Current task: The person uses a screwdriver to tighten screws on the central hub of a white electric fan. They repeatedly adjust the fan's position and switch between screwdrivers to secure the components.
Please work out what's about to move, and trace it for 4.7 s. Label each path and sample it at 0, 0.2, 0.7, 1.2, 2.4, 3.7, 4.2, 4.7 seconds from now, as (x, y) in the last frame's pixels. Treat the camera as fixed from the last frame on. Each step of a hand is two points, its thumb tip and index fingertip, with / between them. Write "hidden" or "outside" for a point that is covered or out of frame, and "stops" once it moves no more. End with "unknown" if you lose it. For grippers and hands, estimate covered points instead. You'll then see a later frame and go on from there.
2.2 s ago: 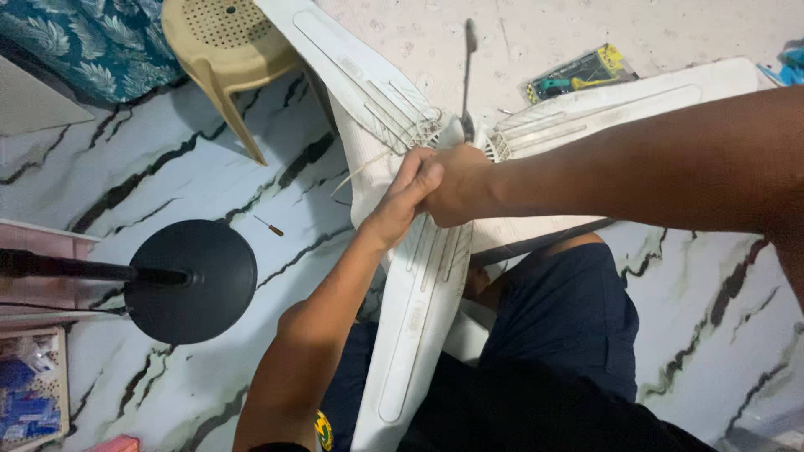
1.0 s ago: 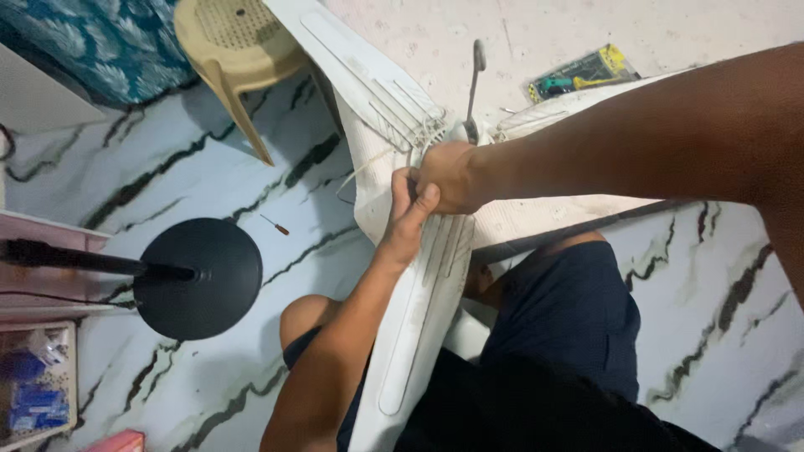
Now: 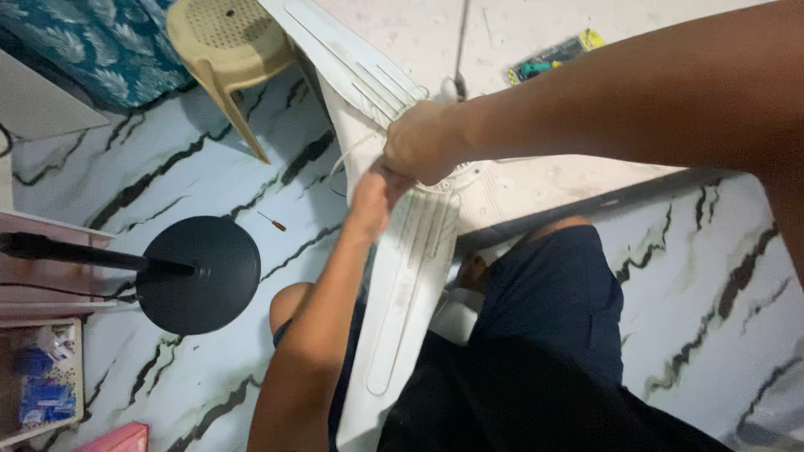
white three-blade ceiling fan: (440, 132) (442, 130) (442, 140) (435, 139) (431, 138) (448, 146) (443, 142) (443, 142)
dark teal-handled screwdriver: hidden hidden hidden hidden hidden (548, 137) (539, 133) (528, 129)
left hand: (396, 167)/(409, 150) (415, 177)/(418, 158) (419, 181)/(420, 179) (406, 184)/(409, 181) (395, 173)/(394, 152) (455, 186)/(438, 162) (462, 197)/(438, 165) (460, 195)/(437, 164)
right hand: (421, 171)/(415, 168) (415, 176)/(419, 160) (427, 186)/(422, 180) (427, 179)/(438, 170) (437, 157)/(449, 150) (572, 120)/(569, 126) (563, 118)/(563, 118) (543, 121)/(543, 114)

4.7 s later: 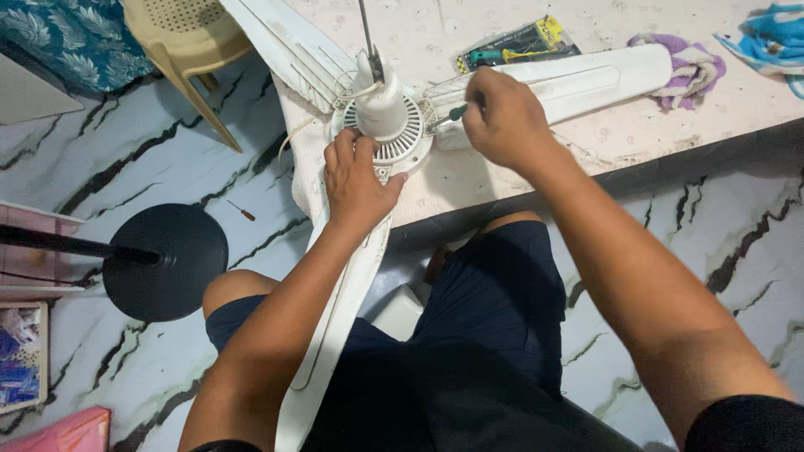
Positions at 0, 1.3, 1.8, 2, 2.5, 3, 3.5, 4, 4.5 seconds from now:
white three-blade ceiling fan: (382, 126) (373, 124) (369, 122) (368, 122) (368, 122) (364, 126) stops
dark teal-handled screwdriver: (459, 113) (500, 114) (503, 115) (503, 116) (503, 93) (511, 121) (506, 121) stops
left hand: (402, 179)/(376, 147) (432, 124)/(431, 120) (428, 127)/(427, 120) (426, 126)/(425, 121) (429, 123)/(426, 117) (426, 118)/(423, 117) (427, 128)/(428, 123) stops
right hand: (471, 104)/(473, 98) (516, 98)/(522, 99) (518, 100)/(529, 94) (519, 101)/(528, 96) (518, 80)/(530, 68) (526, 106)/(537, 94) stops

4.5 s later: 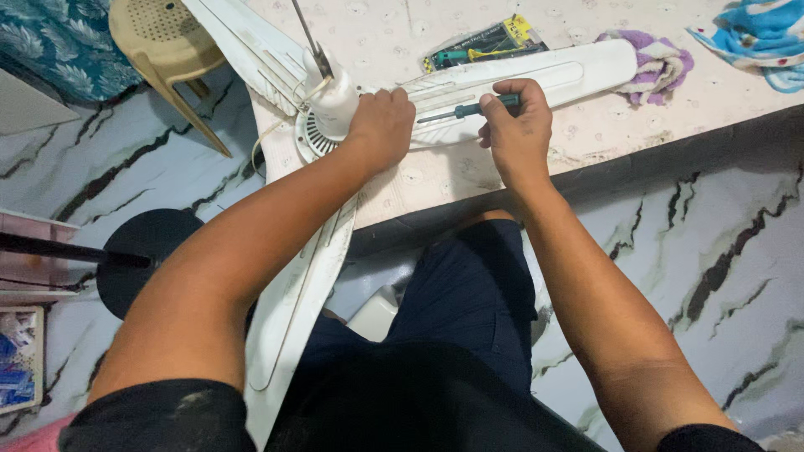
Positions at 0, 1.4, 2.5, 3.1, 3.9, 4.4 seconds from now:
dark teal-handled screwdriver: (466, 110) hidden hidden (454, 103) (429, 98) (431, 101)
left hand: (397, 126)/(397, 118) (367, 168)/(353, 170) (378, 176)/(370, 140) (394, 128)/(395, 126) stops
right hand: (484, 97)/(494, 89) (397, 122)/(400, 117) (393, 130)/(395, 124) (463, 69)/(457, 48) (430, 85)/(435, 69) (433, 95)/(436, 60)

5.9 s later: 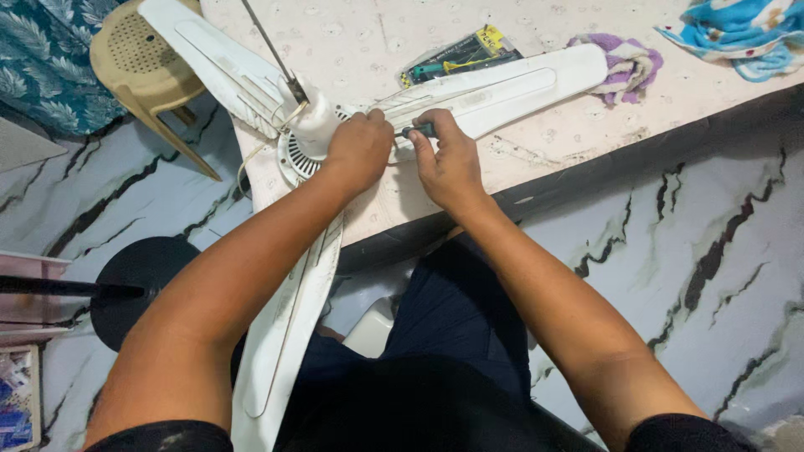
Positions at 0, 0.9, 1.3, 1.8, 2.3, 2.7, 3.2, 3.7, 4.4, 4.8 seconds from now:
white three-blade ceiling fan: (318, 142) (321, 139) (323, 138) (324, 138) (324, 138) (326, 150) (326, 150) (326, 144) (338, 150) (339, 149)
dark teal-handled screwdriver: (412, 131) (413, 136) (417, 146) (419, 147) (419, 148) (426, 148) (435, 136) (426, 137) (421, 132) (400, 133)
left hand: (381, 142)/(379, 137) (380, 145)/(381, 133) (385, 142)/(389, 131) (382, 135)/(378, 125) (379, 143)/(381, 136) (380, 116)/(375, 102) (367, 62)/(358, 45) (368, 148)/(368, 144) (353, 159)/(306, 124) (362, 148)/(299, 106)
right hand: (414, 132)/(421, 121) (422, 144)/(432, 133) (427, 158)/(439, 152) (430, 159)/(442, 153) (431, 160)/(443, 154) (440, 157)/(448, 148) (451, 146)/(459, 137) (444, 147)/(453, 136) (439, 126)/(446, 126) (410, 139)/(406, 125)

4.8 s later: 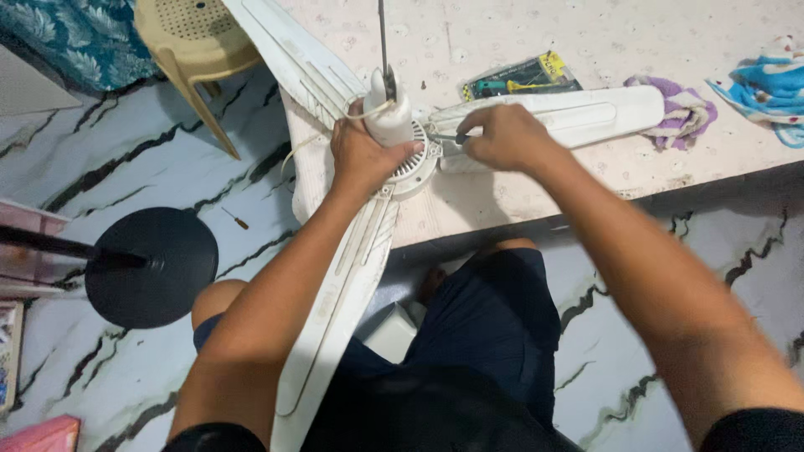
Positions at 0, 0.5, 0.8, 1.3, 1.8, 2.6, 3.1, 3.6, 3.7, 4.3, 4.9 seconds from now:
white three-blade ceiling fan: (391, 144) (388, 147) (386, 147) (387, 146) (390, 156) (387, 149) (384, 158) (361, 162) (362, 162) (367, 163) (371, 164)
dark teal-handled screwdriver: (460, 139) (446, 105) (446, 106) (439, 109) (438, 113) (437, 118) hidden hidden hidden hidden hidden
left hand: (422, 148)/(364, 96) (412, 146)/(366, 97) (411, 146)/(365, 98) (413, 147)/(367, 96) (419, 138)/(395, 113) (432, 190)/(433, 157) (415, 199)/(425, 164) (390, 205)/(398, 178) (392, 207)/(402, 177) (394, 209)/(403, 180) (400, 207)/(408, 176)
right hand: (471, 147)/(466, 132) (452, 112)/(456, 100) (455, 110)/(456, 104) (456, 112)/(447, 105) (445, 125)/(455, 123) (458, 110)/(458, 115) (453, 117)/(456, 117) (431, 143)/(428, 133) (432, 142)/(427, 132) (437, 143)/(435, 146) (422, 137)/(435, 139)

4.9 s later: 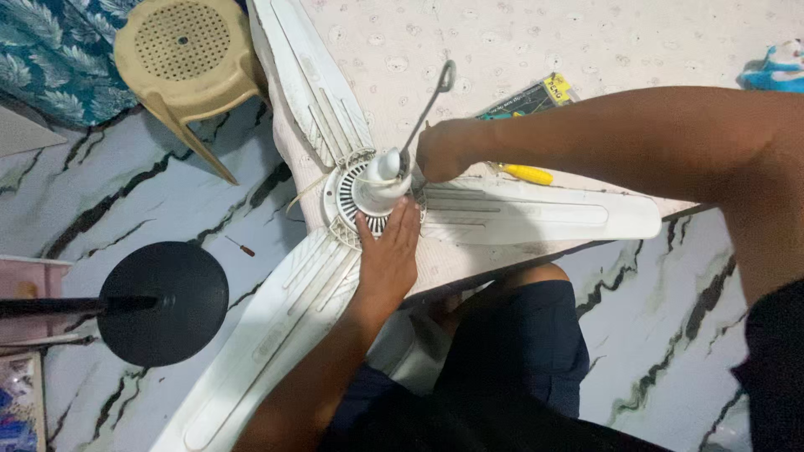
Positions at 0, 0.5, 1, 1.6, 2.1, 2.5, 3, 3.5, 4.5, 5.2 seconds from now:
white three-blade ceiling fan: (374, 200) (374, 200) (373, 201) (374, 201) (372, 200) (359, 191) (373, 206) (360, 188) (364, 193) (349, 185)
left hand: (409, 246)/(415, 212) (409, 250)/(416, 219) (409, 253)/(412, 223) (405, 251)/(412, 216) (405, 249)/(408, 221) (398, 239)/(403, 206) (408, 257)/(413, 226) (398, 239)/(400, 213) (402, 243)/(402, 217) (383, 223)/(401, 220)
right hand: (430, 177)/(442, 176) (437, 188)/(432, 182) (444, 197)/(443, 189) (436, 182)/(443, 171) (441, 195)/(448, 192) (436, 173)/(426, 171) (442, 191)/(448, 191) (432, 180)/(438, 165) (446, 192)/(445, 185) (434, 172)/(428, 168)

